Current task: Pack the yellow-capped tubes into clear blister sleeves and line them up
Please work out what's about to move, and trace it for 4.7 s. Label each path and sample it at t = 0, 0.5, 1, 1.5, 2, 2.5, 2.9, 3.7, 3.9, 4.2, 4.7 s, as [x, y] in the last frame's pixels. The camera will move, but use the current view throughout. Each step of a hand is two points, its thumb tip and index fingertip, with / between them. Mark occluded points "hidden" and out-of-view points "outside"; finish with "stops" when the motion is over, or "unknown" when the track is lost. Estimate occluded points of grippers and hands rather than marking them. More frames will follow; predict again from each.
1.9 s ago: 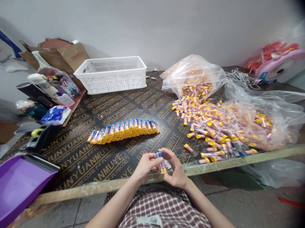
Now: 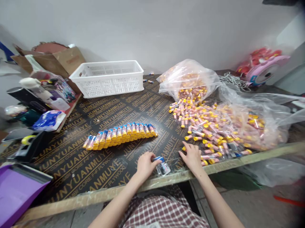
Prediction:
pink tube with yellow cap: [185, 149] [183, 149] [169, 153] [162, 157] [158, 163] [161, 170] [161, 170] [88, 142] [91, 141] hidden hidden
clear sleeve with blue top: [158, 160] [158, 160] [150, 151] [147, 151] [154, 157] [160, 165] [160, 164] [90, 139] [93, 139] hidden hidden
left hand: [159, 161]/[157, 161] [156, 161]/[158, 160] [152, 154]/[146, 149] [143, 146]/[143, 150] [155, 155]/[154, 152] [162, 163]/[163, 164] [161, 162]/[162, 165] [92, 137]/[88, 141] [88, 135]/[88, 144] [122, 145]/[123, 145] [156, 160]/[156, 163]
right hand: [181, 149]/[182, 142] [182, 149]/[180, 143] [174, 159]/[172, 154] [168, 164]/[165, 157] [165, 167]/[161, 154] [165, 177]/[162, 154] [165, 177]/[163, 153] [166, 163]/[165, 154] [167, 163]/[165, 155] [181, 158]/[177, 151] [208, 157]/[202, 157]

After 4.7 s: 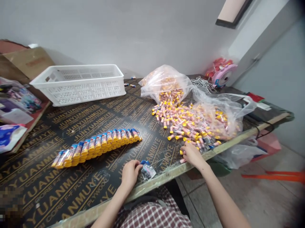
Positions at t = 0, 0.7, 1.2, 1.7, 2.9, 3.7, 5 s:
pink tube with yellow cap: [183, 153] [155, 155] [143, 161] [141, 166] [143, 176] [143, 175] [65, 148]
clear sleeve with blue top: [144, 165] [136, 159] [132, 157] [135, 157] [144, 169] [144, 168] [75, 145]
left hand: [140, 165]/[141, 169] [139, 159]/[132, 156] [129, 154]/[130, 157] [138, 159]/[135, 154] [147, 168]/[147, 169] [147, 168]/[146, 172] [71, 134]/[71, 137]
right hand: [187, 153]/[183, 154] [159, 159]/[156, 155] [152, 168]/[147, 160] [150, 170]/[143, 163] [150, 183]/[146, 157] [149, 182]/[146, 157] [145, 153]/[144, 140]

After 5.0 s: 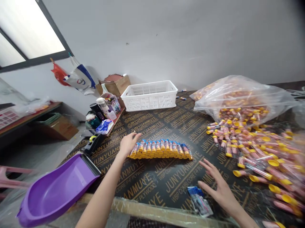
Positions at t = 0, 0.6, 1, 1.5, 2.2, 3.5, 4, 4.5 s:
stacked row of sleeved tubes: [160, 150] [156, 150] [157, 150] [156, 150] [150, 135] [130, 121] stops
bunch of loose pink tubes: [221, 135] [221, 135] [221, 135] [221, 135] [221, 135] [221, 135] [221, 129] [217, 153]
left hand: [139, 135]/[137, 136] [128, 151]/[128, 145] [135, 161]/[131, 147] [133, 158]/[131, 148] [129, 144]/[127, 135] unknown
right hand: [200, 179]/[200, 162] [182, 162]/[185, 143] [177, 157]/[187, 142] [179, 156]/[187, 142] [169, 138]/[173, 128] [149, 127]/[155, 116] [193, 120]/[200, 117] [201, 140]/[207, 136]

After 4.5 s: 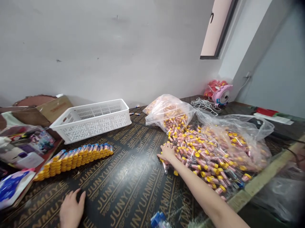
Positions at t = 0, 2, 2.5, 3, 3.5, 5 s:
bunch of loose pink tubes: [172, 160] hidden hidden [164, 200] stops
pink tube with yellow cap: hidden hidden hidden hidden [142, 223] outside
clear sleeve with blue top: hidden hidden hidden [114, 206] [131, 208] [143, 227]

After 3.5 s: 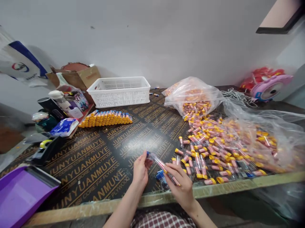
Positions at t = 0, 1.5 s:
pink tube with yellow cap: [163, 167] [163, 175]
clear sleeve with blue top: [152, 157] [162, 170]
left hand: [148, 151]/[148, 156] [166, 168]/[165, 169]
right hand: [169, 174]/[164, 166] [168, 185]/[165, 159]

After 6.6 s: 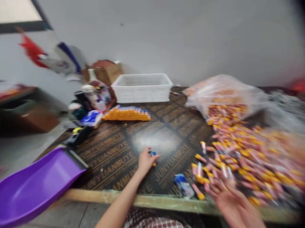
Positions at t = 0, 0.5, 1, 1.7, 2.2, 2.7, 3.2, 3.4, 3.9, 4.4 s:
pink tube with yellow cap: [201, 158] [201, 158] [201, 158] [182, 157] [184, 166] [183, 179] [182, 180] [181, 179] [172, 183] [174, 175]
clear sleeve with blue top: hidden hidden [184, 180] [180, 176] [168, 162] [172, 167] [172, 166] [173, 168] [178, 174] [178, 169]
left hand: [158, 155]/[152, 149] [178, 166]/[172, 168] [180, 182]/[179, 180] [179, 173]/[176, 172] [167, 162]/[165, 163] [168, 161]/[169, 167] [170, 161]/[168, 166] [176, 166]/[171, 164] [180, 169]/[176, 169] [178, 164]/[178, 167]
right hand: [229, 186]/[218, 175] [216, 179]/[214, 172] [208, 173]/[208, 161] [183, 160]/[183, 159] [187, 166]/[190, 148] [184, 179]/[186, 157] [183, 180]/[185, 159] [181, 181]/[184, 160] [188, 184]/[188, 164] [182, 185]/[182, 168]

